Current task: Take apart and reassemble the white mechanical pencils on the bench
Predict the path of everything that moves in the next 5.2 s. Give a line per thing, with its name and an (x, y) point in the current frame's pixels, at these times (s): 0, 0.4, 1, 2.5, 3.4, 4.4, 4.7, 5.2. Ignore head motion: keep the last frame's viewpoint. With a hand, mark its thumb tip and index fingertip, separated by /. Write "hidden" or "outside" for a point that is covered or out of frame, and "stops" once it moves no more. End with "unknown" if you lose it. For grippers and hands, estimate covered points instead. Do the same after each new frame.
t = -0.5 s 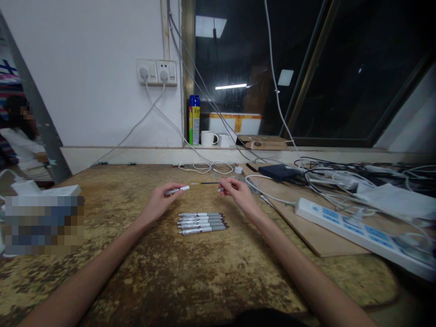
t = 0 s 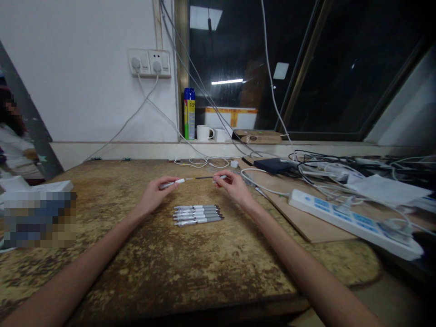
white pen with grey grip: (173, 183) (174, 184) (174, 185) (173, 186) (176, 186) (179, 187) (180, 189) (180, 191)
thin dark pen refill: (202, 178) (203, 177) (204, 181) (200, 181) (203, 180) (200, 184) (198, 186) (199, 188)
grey pen grip section: (219, 180) (222, 180) (219, 187) (216, 187) (220, 188) (216, 189) stops
left hand: (180, 184)/(182, 182) (180, 185)/(182, 182) (181, 186)/(182, 184) (180, 187)/(182, 184) (182, 187)/(184, 184) (185, 189)/(187, 186) (187, 191)/(189, 188) (187, 193)/(189, 190)
right hand: (214, 178)/(215, 178) (215, 177)/(216, 179) (218, 174)/(217, 187) (214, 177)/(214, 186) (218, 175)/(216, 189) (212, 178)/(213, 191) (205, 186)/(204, 189) (205, 186)/(204, 191)

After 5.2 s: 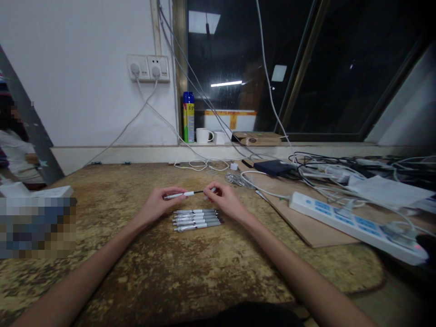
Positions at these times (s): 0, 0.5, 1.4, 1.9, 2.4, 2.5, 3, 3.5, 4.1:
white pen with grey grip: (180, 195) (177, 193) (183, 194) (185, 196) (185, 195) (185, 195) (186, 196) stops
grey pen grip section: (214, 191) (216, 183) (205, 189) hidden hidden hidden hidden hidden hidden
right hand: (205, 190)/(204, 195) (213, 184)/(211, 181) (203, 192)/(200, 189) (203, 188)/(200, 191) (205, 188)/(201, 190) (204, 190)/(201, 188) (205, 188)/(200, 192) stops

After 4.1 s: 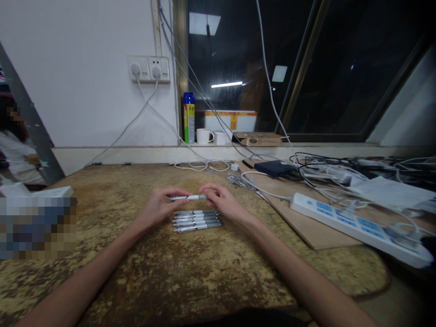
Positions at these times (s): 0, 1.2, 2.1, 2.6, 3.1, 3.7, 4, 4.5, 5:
white pen with grey grip: (189, 198) (225, 187) (229, 185) (229, 183) (228, 183) (229, 183) (230, 182) (229, 183) (212, 183)
left hand: (190, 201)/(192, 197) (179, 191)/(184, 194) (181, 193)/(185, 197) (181, 193)/(186, 197) (182, 193)/(185, 198) (182, 194)/(186, 198) (182, 193)/(185, 197) (182, 194)/(185, 198) (185, 195)/(187, 185)
right hand: (203, 191)/(199, 195) (236, 164)/(232, 171) (243, 166)/(241, 171) (242, 165)/(239, 170) (240, 165)/(238, 169) (241, 164)/(239, 168) (243, 164)/(239, 167) (240, 164)/(236, 167) (209, 181)/(207, 181)

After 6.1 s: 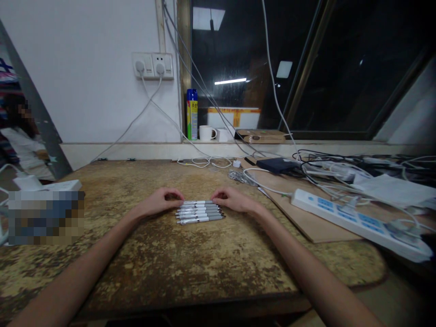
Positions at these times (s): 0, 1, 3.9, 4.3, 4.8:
white pen with grey grip: (197, 203) (201, 203) (199, 187) stops
white pen with grey grip: (200, 220) (200, 220) (199, 197) stops
bunch of white pens: (199, 212) (199, 212) (201, 193) (204, 192) (204, 192)
left hand: (184, 203)/(186, 202) (192, 198)/(195, 199) unknown
right hand: (212, 201)/(210, 204) (224, 191)/(222, 198) (215, 178)/(212, 174) (226, 184)/(219, 179) (233, 188)/(226, 186)

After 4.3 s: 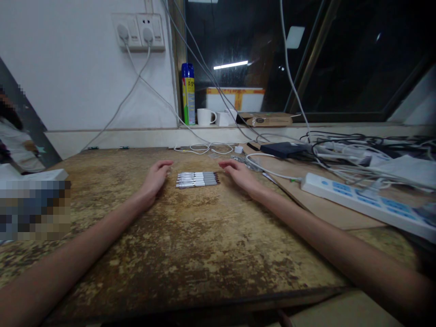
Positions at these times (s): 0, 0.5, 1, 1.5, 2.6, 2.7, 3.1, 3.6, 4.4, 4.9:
left hand: (172, 168)/(173, 165) (172, 179)/(174, 181) (173, 180)/(177, 182) (173, 181)/(177, 182) (183, 189)/(181, 187) (185, 188)/(182, 186) (199, 180)/(197, 175) (200, 185)/(196, 189) (199, 185)/(201, 189) (199, 186)/(201, 189)
right hand: (226, 169)/(218, 165) (234, 174)/(226, 173) (231, 178)/(221, 177) (230, 180)/(219, 180) (221, 187)/(218, 185) (220, 187)/(218, 186) (219, 180)/(218, 182) (215, 186)/(217, 193) (213, 187)/(212, 189) (210, 189)/(209, 188)

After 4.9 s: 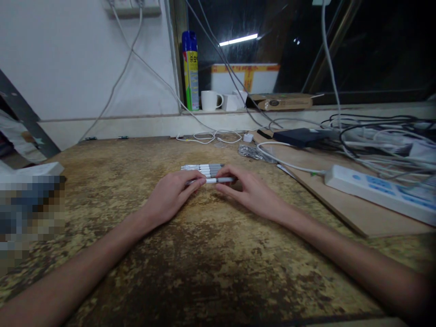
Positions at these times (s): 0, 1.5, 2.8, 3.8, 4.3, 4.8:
white pen with grey grip: (208, 181) (198, 176) (186, 169) (188, 170) (184, 168) (180, 168)
thin dark pen refill: hidden (216, 175) (210, 165) (213, 166) (219, 163) (215, 160)
grey pen grip section: (225, 180) (232, 172) (241, 160) (239, 165) (238, 170) (243, 162)
left hand: (205, 182)/(207, 185) (200, 177)/(200, 185) (194, 170)/(196, 167) (196, 172)/(197, 168) (193, 172)/(192, 167) (186, 171)/(187, 167)
right hand: (218, 186)/(216, 183) (225, 178)/(223, 172) (244, 157)/(241, 157) (240, 160)/(235, 164) (237, 157)/(234, 170) (237, 161)/(234, 161)

